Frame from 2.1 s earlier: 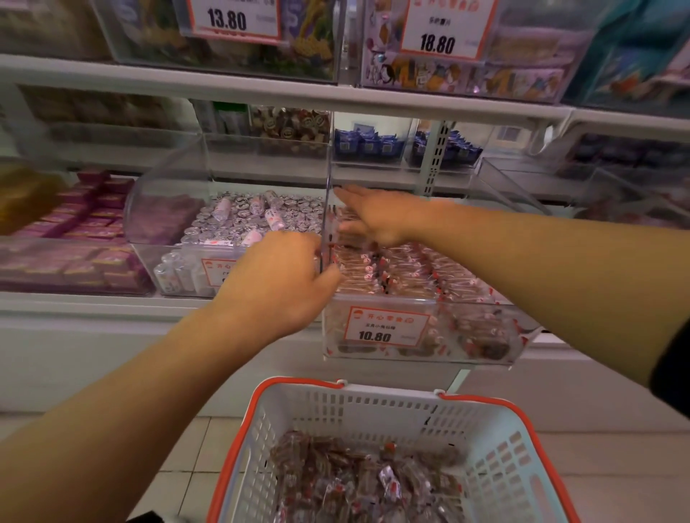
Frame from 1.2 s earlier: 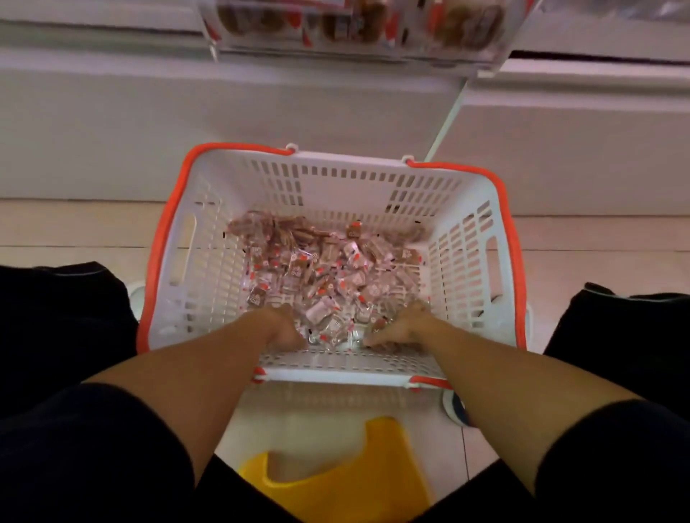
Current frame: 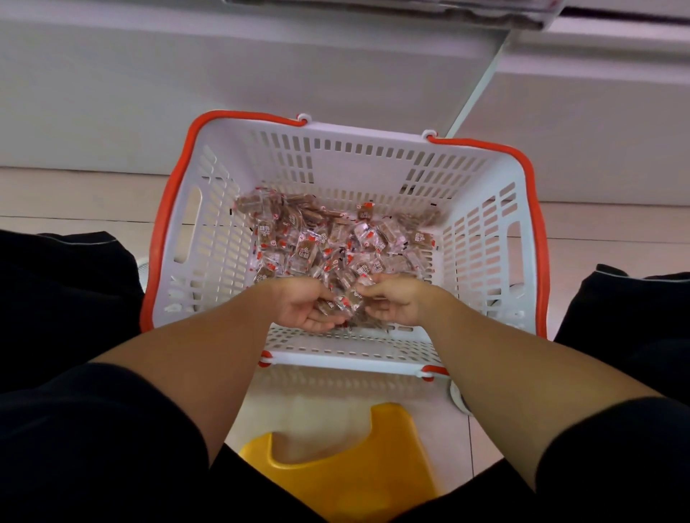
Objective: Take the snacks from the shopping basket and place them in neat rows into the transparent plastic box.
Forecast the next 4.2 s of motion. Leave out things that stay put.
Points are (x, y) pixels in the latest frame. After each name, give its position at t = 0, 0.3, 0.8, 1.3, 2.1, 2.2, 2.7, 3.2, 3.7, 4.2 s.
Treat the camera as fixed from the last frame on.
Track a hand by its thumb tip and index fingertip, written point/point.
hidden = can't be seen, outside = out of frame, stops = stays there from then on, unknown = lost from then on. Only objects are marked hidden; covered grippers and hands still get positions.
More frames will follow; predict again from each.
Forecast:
first bunch of clear-wrapped brown snacks: (344, 302) (348, 292) (343, 285) (325, 283) (358, 143) (376, 88) outside hidden outside outside
left hand: (337, 299)/(344, 303) (339, 302)/(342, 306) (322, 277)/(327, 281) (323, 274)/(326, 259) (386, 179)/(396, 148) (395, 193)/(414, 116) (355, 95)/outside unknown
right hand: (354, 292)/(359, 285) (367, 277)/(360, 272) (366, 277)/(362, 272) (334, 313)/(345, 307) (405, 158)/(403, 130) (412, 116)/(418, 77) (366, 23)/outside outside outside outside

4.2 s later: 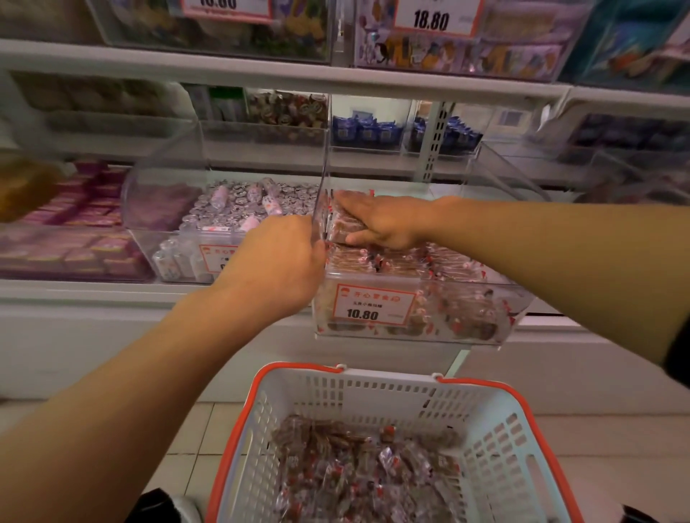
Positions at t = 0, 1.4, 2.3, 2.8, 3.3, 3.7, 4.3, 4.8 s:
second bunch of clear-wrapped brown snacks: hidden hidden (361, 514) (368, 517) (381, 491) (390, 466) (359, 397) (360, 355)
left hand: (320, 231)/(316, 242) (365, 513)/(347, 522) outside/(320, 517) (360, 511)/(366, 513) (388, 488)/(403, 510) (431, 518)/(428, 505) (383, 463)/(392, 432) (372, 443)/(380, 407)
right hand: (345, 238)/(337, 191) outside/(398, 500) (402, 510)/(404, 499) outside/(374, 522) (409, 516)/(398, 503) (397, 480)/(395, 480) (388, 419)/(378, 382) (373, 400)/(352, 326)

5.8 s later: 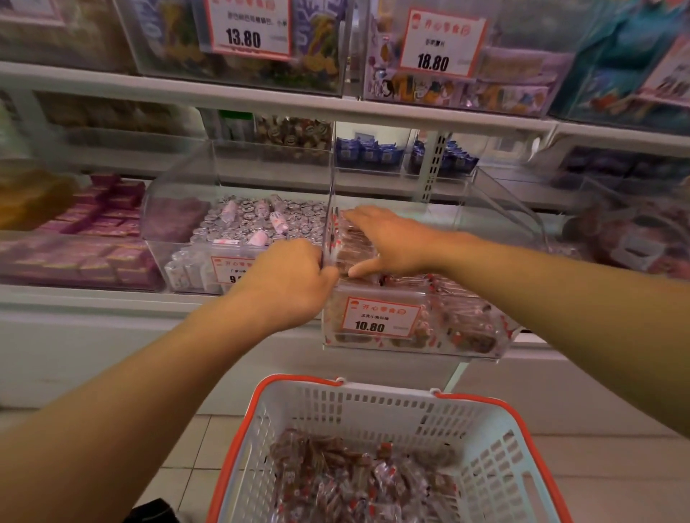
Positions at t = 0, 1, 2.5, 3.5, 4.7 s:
second bunch of clear-wrapped brown snacks: (351, 247) (358, 261) stops
third bunch of clear-wrapped brown snacks: hidden hidden outside (419, 449) (456, 448)
left hand: (327, 263)/(319, 287) (307, 433)/(292, 444) (331, 511)/(325, 509) (398, 415)/(431, 462) (488, 475)/(498, 485)
right hand: (346, 271)/(343, 210) (374, 378)/(369, 375) outside (424, 434)/(424, 448) (454, 332)/(427, 399)

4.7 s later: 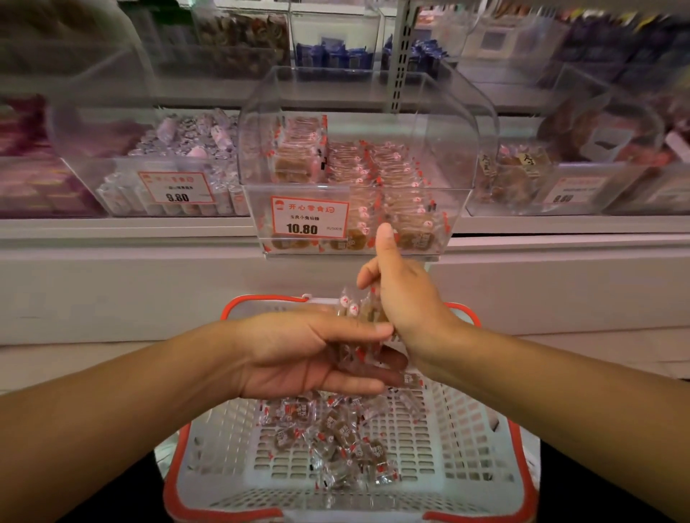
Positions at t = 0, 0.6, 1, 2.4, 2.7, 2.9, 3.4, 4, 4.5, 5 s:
third bunch of clear-wrapped brown snacks: (362, 321) (324, 267) (326, 108) (293, 166) stops
fourth bunch of clear-wrapped brown snacks: hidden hidden hidden hidden hidden hidden (319, 447) (338, 432) (340, 418) (332, 338)
left hand: (392, 341)/(410, 353) (332, 321)/(347, 293) (241, 72)/(246, 104) (210, 186)/(220, 221) (292, 402)/(275, 392) (302, 434)/(274, 415) (302, 441)/(293, 447) (320, 433)/(316, 438) (314, 434)/(313, 429) (339, 349)/(353, 342)
right hand: (379, 223)/(356, 291) (336, 291)/(313, 229) (325, 133)/(334, 123) (334, 162)/(324, 188) (339, 454)/(355, 412) (361, 469)/(399, 413) (329, 473)/(345, 443) (353, 410)/(357, 415) (367, 400)/(375, 406) (362, 335)/(362, 323)

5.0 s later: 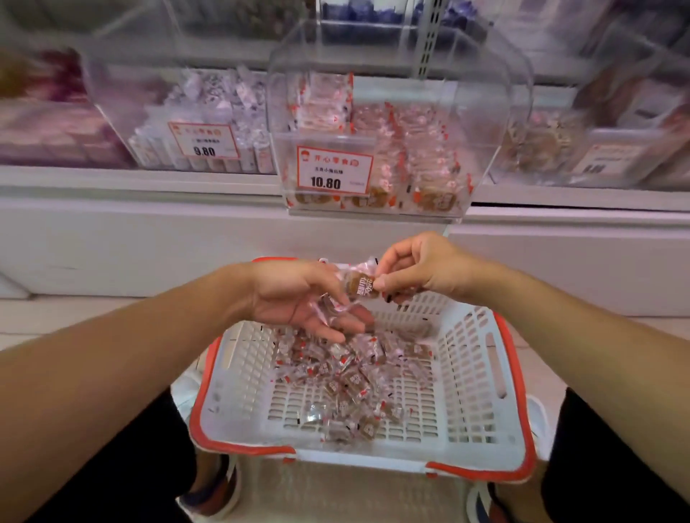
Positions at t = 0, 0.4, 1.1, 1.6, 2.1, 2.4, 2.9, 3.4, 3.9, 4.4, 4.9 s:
fourth bunch of clear-wrapped brown snacks: (349, 291) (361, 267) (367, 238) (351, 244) (352, 87) (312, 101) (303, 123) (316, 122) stops
left hand: (356, 301)/(368, 298) (368, 273)/(380, 279) (377, 269)/(399, 266) (358, 291)/(380, 271) (325, 55)/(315, 96) (285, 88)/(266, 116) (283, 86)/(257, 122) (272, 106)/(252, 164) (328, 394)/(308, 381) (353, 434)/(324, 399) (329, 430)/(332, 419)
right hand: (378, 290)/(378, 281) (390, 257)/(375, 242) (375, 265)/(370, 182) (357, 274)/(338, 183) (354, 118)/(356, 98) (317, 119)/(326, 113) (298, 148)/(289, 119) (330, 27)/(322, 9) (366, 420)/(405, 380) (340, 393)/(388, 373) (360, 366)/(366, 375)

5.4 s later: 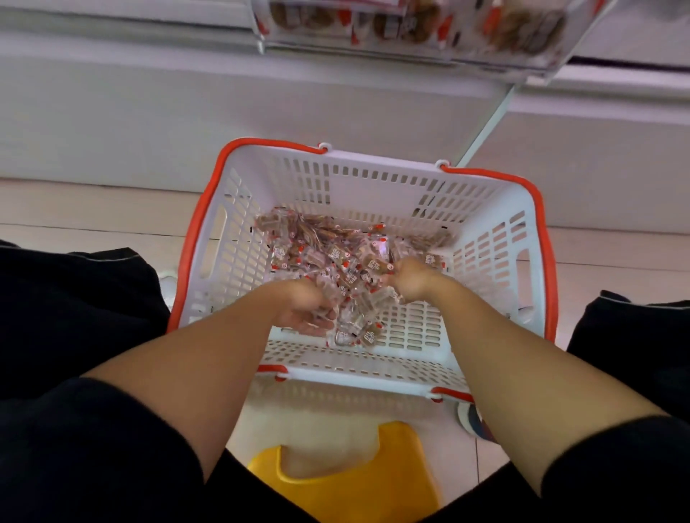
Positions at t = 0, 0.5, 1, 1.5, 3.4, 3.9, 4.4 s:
fifth bunch of clear-wrapped brown snacks: (347, 297) (359, 266) (356, 230) (400, 63) outside outside outside
left hand: (329, 307)/(332, 312) (363, 242)/(376, 264) (371, 275)/(376, 258) (385, 111)/(420, 111) unknown
right hand: (383, 279)/(391, 284) (380, 275)/(368, 263) (370, 252)/(351, 195) (394, 132)/(392, 37) outside unknown

